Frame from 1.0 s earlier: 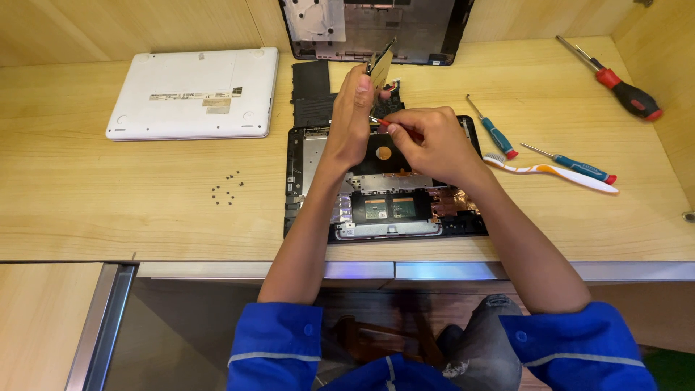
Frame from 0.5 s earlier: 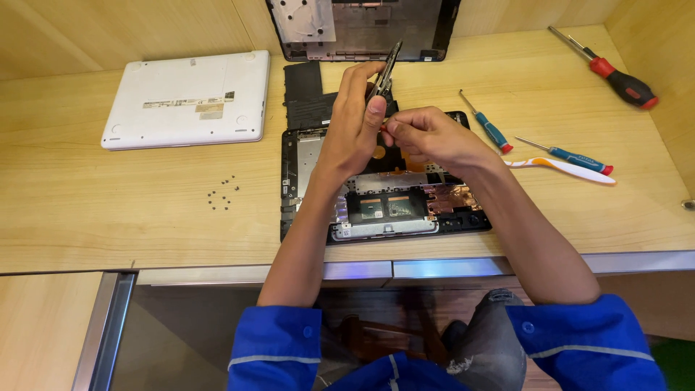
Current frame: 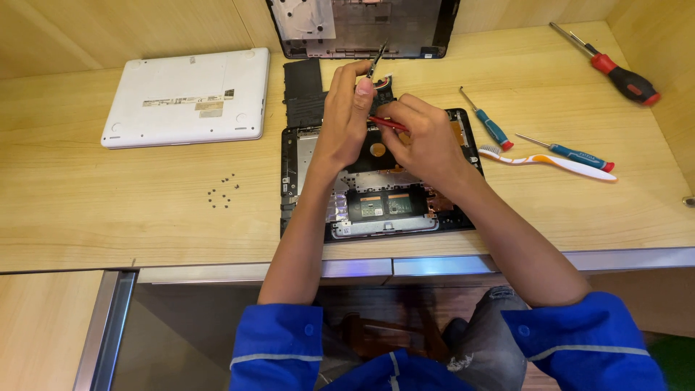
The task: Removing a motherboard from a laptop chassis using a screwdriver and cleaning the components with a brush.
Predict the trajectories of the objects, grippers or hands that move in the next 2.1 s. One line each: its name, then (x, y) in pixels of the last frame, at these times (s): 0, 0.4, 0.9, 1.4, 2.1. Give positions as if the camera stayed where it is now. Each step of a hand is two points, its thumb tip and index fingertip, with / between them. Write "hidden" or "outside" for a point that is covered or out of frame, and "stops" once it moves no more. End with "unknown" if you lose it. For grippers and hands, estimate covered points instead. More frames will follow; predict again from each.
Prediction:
laptop motherboard with gold shield: (371, 78) (368, 73) (362, 77) (358, 83) (353, 86)
small red screwdriver: (391, 124) (379, 120) (384, 124) (381, 154) (379, 114)
left hand: (363, 81)/(374, 68) (356, 80)/(376, 69) (348, 76)/(375, 73) (331, 73)/(369, 74) (314, 68)/(370, 67)
right hand: (382, 124)/(378, 118) (380, 118)/(381, 133) (371, 123)/(379, 119) (377, 116)/(394, 142) (389, 108)/(376, 130)

